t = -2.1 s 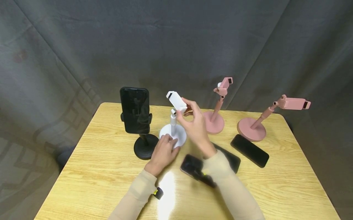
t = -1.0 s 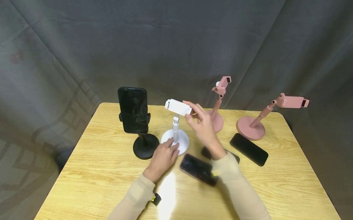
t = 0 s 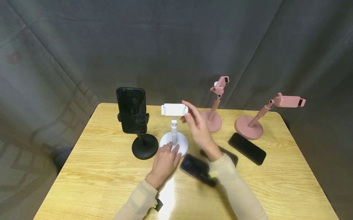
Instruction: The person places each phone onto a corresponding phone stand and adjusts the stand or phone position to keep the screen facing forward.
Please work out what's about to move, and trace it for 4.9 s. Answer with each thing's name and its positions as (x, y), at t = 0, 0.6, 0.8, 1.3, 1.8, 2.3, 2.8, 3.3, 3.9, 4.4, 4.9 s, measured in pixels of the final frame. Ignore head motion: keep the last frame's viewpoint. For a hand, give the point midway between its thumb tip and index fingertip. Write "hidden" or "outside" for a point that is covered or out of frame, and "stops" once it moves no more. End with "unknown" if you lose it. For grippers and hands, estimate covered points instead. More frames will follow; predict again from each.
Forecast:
phone in pink case: (198, 170) (198, 170) (198, 170) (198, 170) (198, 170) (198, 170) (198, 170) (198, 170) (189, 165) (188, 165) (192, 163)
left hand: (181, 151) (181, 151) (181, 152) (179, 156) (179, 163) (177, 168) (176, 171) (176, 172) (177, 172) (177, 172) (181, 172)
right hand: (186, 108) (187, 109) (188, 109) (188, 127) (189, 143) (190, 152) (192, 156) (189, 162) stops

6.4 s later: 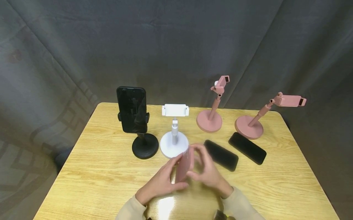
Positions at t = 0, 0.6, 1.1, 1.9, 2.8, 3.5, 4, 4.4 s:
left hand: (187, 170) (187, 172) (187, 172) (189, 172) (175, 150) (166, 126) (171, 112) (170, 110)
right hand: (190, 161) (192, 159) (192, 158) (192, 156) (194, 155) (190, 157) stops

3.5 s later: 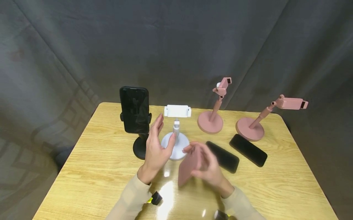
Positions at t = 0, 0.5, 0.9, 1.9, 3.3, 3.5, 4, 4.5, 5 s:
white phone stand: (176, 132) (176, 132) (177, 133) (180, 137) (179, 137) (179, 138) (179, 147) (179, 145) (179, 144)
phone in pink case: (190, 166) (190, 166) (190, 164) (191, 138) (187, 121) (186, 121) (185, 117) (184, 115) (185, 114)
left hand: (169, 126) (173, 113) (172, 110) (175, 114) (174, 115) (174, 115) (175, 115) (173, 116) (172, 117)
right hand: (192, 158) (192, 159) (192, 156) (191, 128) (187, 101) (187, 100) (185, 97) (184, 93) (185, 92)

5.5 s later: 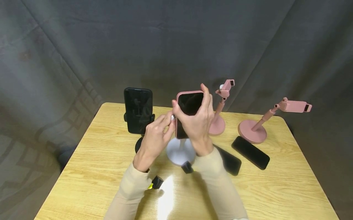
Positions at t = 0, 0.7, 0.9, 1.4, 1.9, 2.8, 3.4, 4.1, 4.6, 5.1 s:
left hand: (176, 118) (178, 117) (178, 118) (178, 118) (179, 117) (178, 116) (174, 117) (172, 117) (171, 116) (170, 125)
right hand: (190, 93) (191, 91) (191, 91) (191, 91) (191, 92) (192, 92) (188, 93) (185, 93) (185, 93) (187, 106)

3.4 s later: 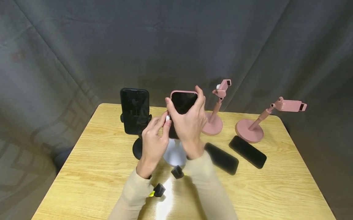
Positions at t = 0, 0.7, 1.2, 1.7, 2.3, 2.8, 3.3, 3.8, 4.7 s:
left hand: (171, 117) (169, 117) (168, 117) (167, 125) (171, 139) (178, 150) (185, 159) (191, 167) (202, 160)
right hand: (184, 93) (182, 93) (182, 93) (184, 106) (186, 126) (188, 137) (192, 145) (205, 150) (212, 153)

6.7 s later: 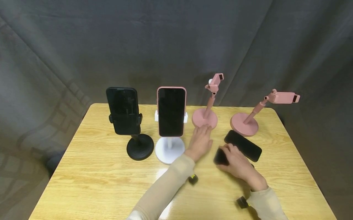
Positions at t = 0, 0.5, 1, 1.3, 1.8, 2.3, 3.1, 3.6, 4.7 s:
black phone: (222, 158) (230, 163) stops
pink phone stand: (210, 105) (209, 106) (207, 111) (206, 114) (204, 121) (205, 127) (208, 134) stops
left hand: (215, 134) (214, 136) (209, 141) (207, 144) (202, 153) (199, 160) (197, 163) (197, 163) (206, 156)
right hand: (221, 157) (219, 148) (224, 120) (229, 109) (226, 99) (221, 100) (227, 111) (228, 114) (226, 130)

